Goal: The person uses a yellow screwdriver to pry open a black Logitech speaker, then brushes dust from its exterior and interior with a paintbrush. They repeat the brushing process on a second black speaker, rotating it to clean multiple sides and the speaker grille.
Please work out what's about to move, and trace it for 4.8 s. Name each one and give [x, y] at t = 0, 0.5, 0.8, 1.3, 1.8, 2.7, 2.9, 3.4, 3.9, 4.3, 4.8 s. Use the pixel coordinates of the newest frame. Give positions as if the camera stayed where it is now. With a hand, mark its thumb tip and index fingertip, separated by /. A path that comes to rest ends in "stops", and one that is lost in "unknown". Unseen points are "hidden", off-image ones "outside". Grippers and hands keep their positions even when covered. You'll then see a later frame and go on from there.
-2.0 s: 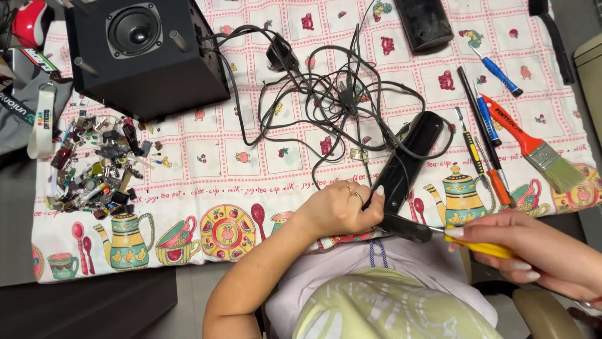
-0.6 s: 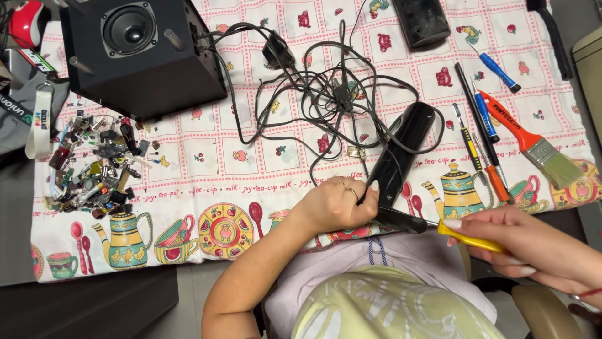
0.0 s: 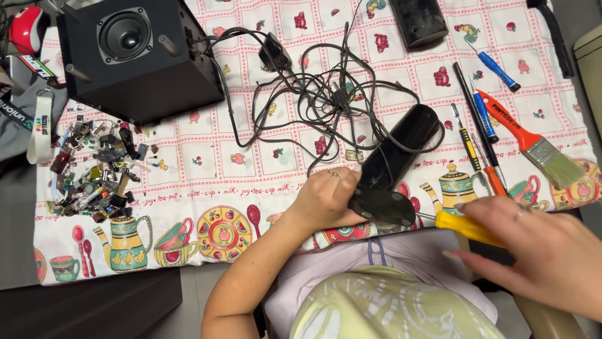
slim black speaker with oval base: [395, 164] [394, 175] [395, 168] [394, 162] [394, 160] [334, 160] [329, 160] [332, 156] [335, 159] [334, 161] [330, 163]
yellow screwdriver: [455, 223] [449, 227] [454, 229] [454, 222] [457, 242] [469, 225] [458, 205] [404, 188] [410, 180] [401, 189] [402, 191]
left hand: [376, 209]/[357, 172] [373, 214]/[356, 182] [364, 197]/[367, 187] [370, 207]/[364, 185] [371, 204]/[364, 171] [296, 138]/[308, 116] [289, 131]/[301, 119] [304, 126]/[302, 120] [310, 130]/[306, 118] [313, 137]/[303, 122] [312, 146]/[298, 118]
right hand: [459, 257]/[467, 208] [449, 245]/[450, 218] [449, 231]/[443, 244] [462, 230]/[458, 216] [441, 223]/[431, 256] [484, 223]/[455, 232] [439, 234]/[446, 227] [382, 208]/[401, 190] [383, 213]/[399, 192] [379, 217]/[392, 196] [383, 221]/[393, 198]

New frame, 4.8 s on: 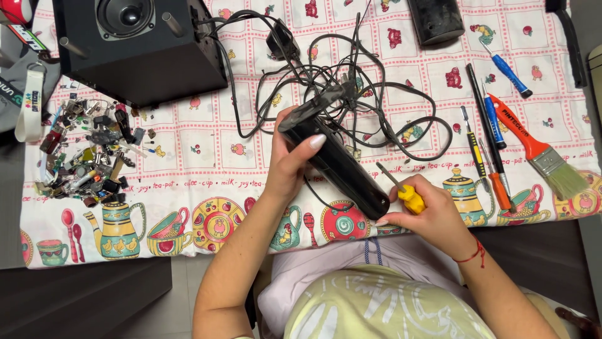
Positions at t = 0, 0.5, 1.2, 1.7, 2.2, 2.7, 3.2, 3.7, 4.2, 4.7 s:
slim black speaker with oval base: [335, 158] [315, 174] [311, 189] [318, 188] [326, 197] [333, 202] [340, 205] [340, 214] [337, 213] [326, 224]
yellow screwdriver: [404, 191] [391, 203] [397, 208] [402, 212] [416, 217] [417, 226] [419, 231] [421, 231] [419, 236] [417, 222]
left hand: [318, 140]/[304, 110] [267, 119]/[296, 98] [281, 126]/[324, 115] [311, 144]/[335, 119] [339, 174]/[341, 134] [349, 187]/[349, 150] [355, 192]/[351, 155] [349, 186]/[352, 156] [347, 191]/[345, 156] [344, 173]/[347, 159]
right hand: [383, 220]/[395, 197] [395, 224]/[405, 197] [404, 231]/[431, 217] [413, 230]/[419, 228] [436, 226]/[422, 210] [421, 244]/[420, 214] [424, 234]/[413, 244] [425, 250]/[430, 221] [423, 246]/[412, 234] [422, 244]/[436, 224]

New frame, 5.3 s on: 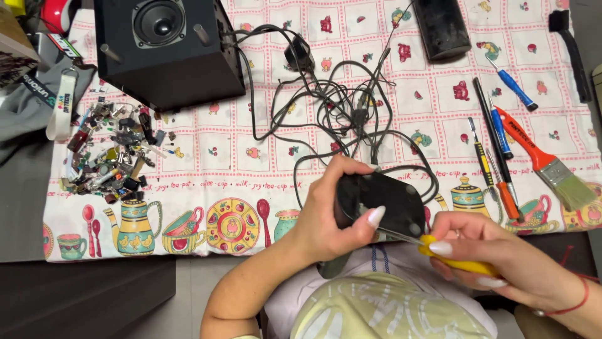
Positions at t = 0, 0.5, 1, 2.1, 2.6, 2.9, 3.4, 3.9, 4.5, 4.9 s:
slim black speaker with oval base: [357, 217] [343, 224] [354, 215] [324, 203] [313, 199] [307, 202] [309, 199] [316, 192] [326, 166] [348, 155]
yellow screwdriver: [435, 248] [453, 223] [443, 241] [450, 241] [415, 200] [408, 192] [397, 186] [395, 187] [436, 147] [478, 99]
left hand: [375, 213]/[367, 173] [353, 174]/[352, 160] [362, 201]/[358, 167] [288, 146]/[333, 134] [278, 136]/[324, 133] [271, 138]/[331, 126] [280, 139]/[343, 101] [288, 138]/[336, 98] [275, 143]/[294, 113] [315, 153]/[302, 116]
right hand: [433, 247]/[445, 258] [433, 238]/[439, 220] [429, 250]/[416, 259] [465, 243]/[481, 222] [433, 212]/[441, 203] [432, 207]/[437, 203] [426, 207]/[428, 202] [424, 206]/[424, 201] [443, 166]/[455, 155] [487, 160]/[496, 147]

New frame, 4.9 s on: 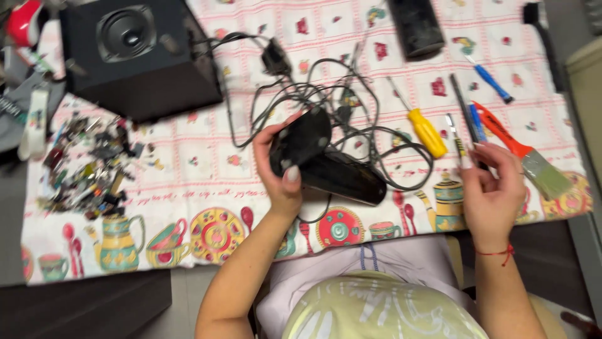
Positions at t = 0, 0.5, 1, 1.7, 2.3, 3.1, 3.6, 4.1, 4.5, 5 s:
slim black speaker with oval base: [329, 166] [371, 156] [370, 182] [379, 178] [376, 179] [375, 189] [379, 199] [391, 194] [374, 192] [400, 199]
orange-handled paintbrush: [522, 152] [522, 156] [558, 188] [405, 198] [425, 244] [490, 173] [452, 188] [434, 199] [500, 183] [582, 199]
left hand: [295, 167]/[282, 129] [355, 176]/[323, 133] [355, 223]/[321, 180] [358, 232]/[323, 197] [358, 237]/[318, 191] [358, 234]/[319, 200] [358, 242]/[336, 208] [354, 245]/[337, 209] [356, 238]/[327, 197] [404, 233]/[376, 164]
right hand: [470, 161]/[478, 148] [523, 180]/[540, 147] [557, 176]/[554, 173] [366, 195]/[364, 187] [385, 230]/[380, 229] [463, 155]/[458, 147] [411, 180]/[404, 170] [401, 194]/[392, 191] [472, 167]/[468, 166] [597, 188]/[593, 181]

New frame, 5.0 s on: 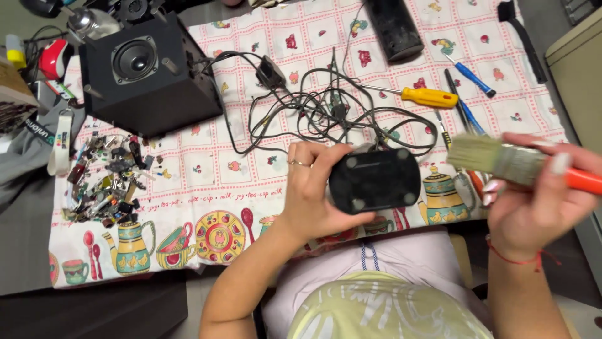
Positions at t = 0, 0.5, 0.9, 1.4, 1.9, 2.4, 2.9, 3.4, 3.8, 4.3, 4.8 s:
slim black speaker with oval base: [374, 181] [413, 151] [424, 148] [430, 156] [420, 152] [412, 147] [423, 150] [442, 155] [416, 143] [418, 132] [365, 123]
orange-handled paintbrush: [550, 172] [504, 163] [557, 146] [552, 148] [563, 131] [542, 124] [531, 131] [524, 133] [542, 119] [495, 173] [508, 150]
left hand: [381, 213]/[350, 150] [434, 182]/[405, 123] [434, 174]/[404, 114] [440, 185]/[410, 126] [429, 183]/[396, 123] [422, 179]/[388, 122] [436, 181]/[398, 124] [452, 182]/[417, 129] [429, 170]/[391, 119] [431, 167]/[389, 111] [389, 165]/[335, 105]
right hand: [558, 158]/[557, 153] [463, 147]/[454, 135] [542, 138]/[525, 120] [541, 135]/[527, 116] [561, 120]/[542, 107] [519, 113]/[516, 102] [505, 124]/[494, 109] [491, 116]/[473, 115] [535, 94]/[541, 98] [458, 159]/[455, 158] [498, 135]/[498, 133]

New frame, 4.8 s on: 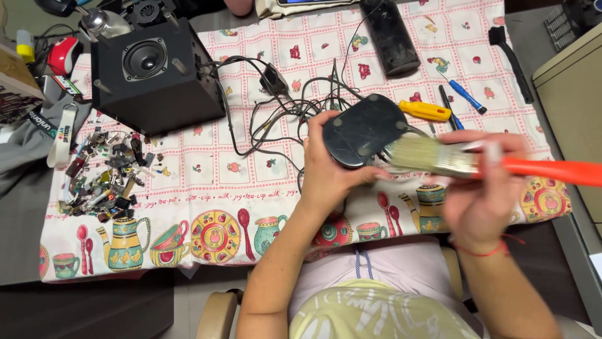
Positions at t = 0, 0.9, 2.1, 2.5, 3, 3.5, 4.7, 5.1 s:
slim black speaker with oval base: [365, 134] [318, 158] [328, 172] [330, 171] [330, 173] [332, 173] [329, 163] [330, 167]
orange-handled paintbrush: [499, 164] [446, 191] [353, 235] [415, 214] [405, 207] [416, 201] [433, 196] [433, 199]
left hand: [387, 174]/[337, 115] [295, 157]/[272, 157] [282, 166]/[270, 160] [283, 168]/[276, 162] [283, 168]/[277, 162] [283, 169]/[277, 161] [291, 176]/[269, 160] [306, 191]/[254, 156]
right hand: [490, 150]/[490, 148] [421, 175]/[419, 169] [334, 226]/[326, 220] [396, 195]/[388, 191] [383, 197]/[378, 201] [390, 186]/[389, 194] [411, 177]/[410, 189] [406, 180]/[406, 190]

